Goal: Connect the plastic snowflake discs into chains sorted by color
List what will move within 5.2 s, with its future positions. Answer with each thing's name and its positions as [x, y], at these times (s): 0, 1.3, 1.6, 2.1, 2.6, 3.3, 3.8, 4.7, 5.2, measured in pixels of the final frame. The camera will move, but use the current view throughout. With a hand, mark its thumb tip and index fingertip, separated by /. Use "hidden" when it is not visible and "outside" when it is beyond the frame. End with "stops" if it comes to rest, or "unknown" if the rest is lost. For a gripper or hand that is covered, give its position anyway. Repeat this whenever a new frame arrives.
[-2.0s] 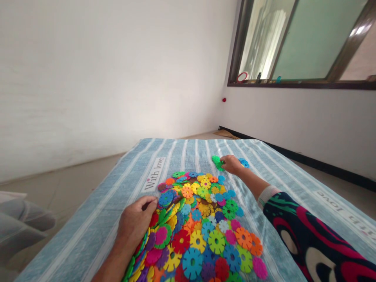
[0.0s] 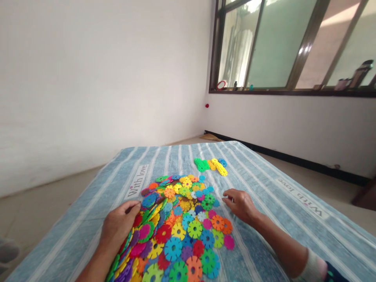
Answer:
right hand: [225, 199]/[223, 200] [228, 209]/[224, 208] [228, 209]/[224, 207] [229, 210]/[225, 208] [229, 211]/[225, 210] [213, 242]/[206, 237] [211, 249]/[206, 236] [193, 245]/[200, 246] [192, 248]/[200, 245]

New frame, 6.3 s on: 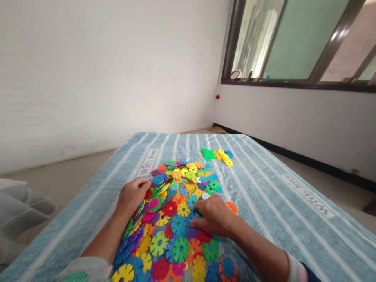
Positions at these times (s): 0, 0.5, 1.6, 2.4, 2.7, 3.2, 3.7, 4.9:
blue snowflake disc: hidden [195, 218] [229, 188] [236, 162] [233, 156] stops
right hand: [191, 226]/[197, 217] [189, 228]/[197, 222] [230, 186]/[232, 188] [237, 164]/[235, 166] [234, 157]/[233, 159] [230, 158]/[231, 154] [231, 160]/[234, 161] [238, 166]/[237, 168]

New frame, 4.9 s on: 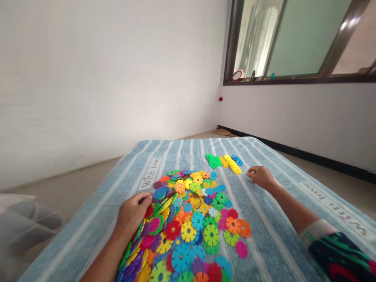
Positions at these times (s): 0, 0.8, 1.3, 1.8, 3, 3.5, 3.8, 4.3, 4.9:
pile of multicolored snowflake discs: [182, 229] [182, 229] [182, 229] [185, 243] [183, 246] [187, 246] stops
left hand: [150, 198]/[152, 199] [151, 200]/[154, 200] [153, 198]/[155, 200] [150, 198]/[153, 199] [163, 201]/[166, 199] [181, 209]/[185, 202] [171, 199]/[175, 195] [158, 195]/[160, 194] [153, 196]/[153, 194]
right hand: [247, 173]/[247, 176] [227, 212]/[226, 218] [222, 219]/[221, 226] outside [186, 227]/[181, 232] [196, 239]/[193, 212] [218, 219]/[218, 204] [217, 255]/[222, 219] outside

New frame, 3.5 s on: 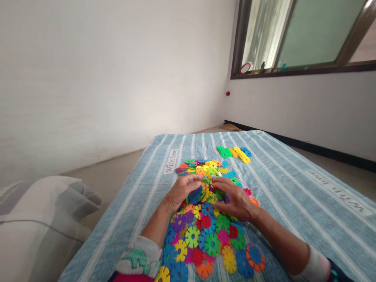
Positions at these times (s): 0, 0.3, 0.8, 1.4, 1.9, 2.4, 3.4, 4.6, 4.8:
pile of multicolored snowflake discs: [206, 213] [207, 212] [206, 213] [205, 213] [205, 207] [202, 205] stops
left hand: [202, 183]/[204, 180] [194, 176]/[195, 174] [182, 174]/[182, 174] [178, 175]/[177, 175] [178, 175]/[177, 175] [179, 175]/[179, 175] [174, 171]/[174, 171] stops
right hand: [214, 205]/[211, 187] [232, 192]/[231, 182] [231, 218]/[233, 195] outside [192, 233]/[192, 220] [216, 251]/[209, 224] [238, 175]/[233, 179] [239, 185]/[237, 185] [239, 185]/[237, 185]

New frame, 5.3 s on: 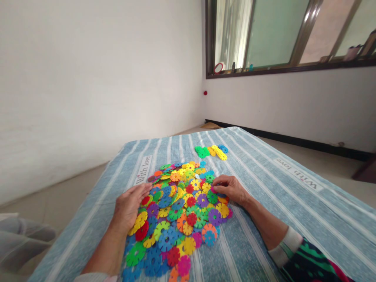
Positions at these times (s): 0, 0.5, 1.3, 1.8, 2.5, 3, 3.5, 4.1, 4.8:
green snowflake disc: [212, 197] [212, 197] [212, 197] [212, 197] [212, 197] [212, 197] [212, 197] [214, 199] [213, 182]
right hand: [214, 189]/[213, 190] [213, 190]/[212, 190] [218, 181]/[218, 184] [218, 179]/[216, 181] [215, 177]/[214, 177] [210, 180]/[213, 181] [216, 187]/[218, 186] [217, 207]/[211, 196] [213, 185]/[217, 182]

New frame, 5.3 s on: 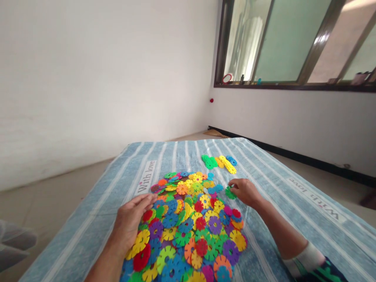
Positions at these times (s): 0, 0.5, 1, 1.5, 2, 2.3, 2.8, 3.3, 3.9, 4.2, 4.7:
green snowflake disc: [230, 192] [212, 164] stops
right hand: [233, 190]/[228, 188] [216, 165]/[210, 165] [213, 166]/[208, 165] [219, 168]/[216, 164] [229, 193]/[228, 198] [233, 201]/[231, 208] [230, 209]/[230, 215] [230, 212]/[229, 218] stops

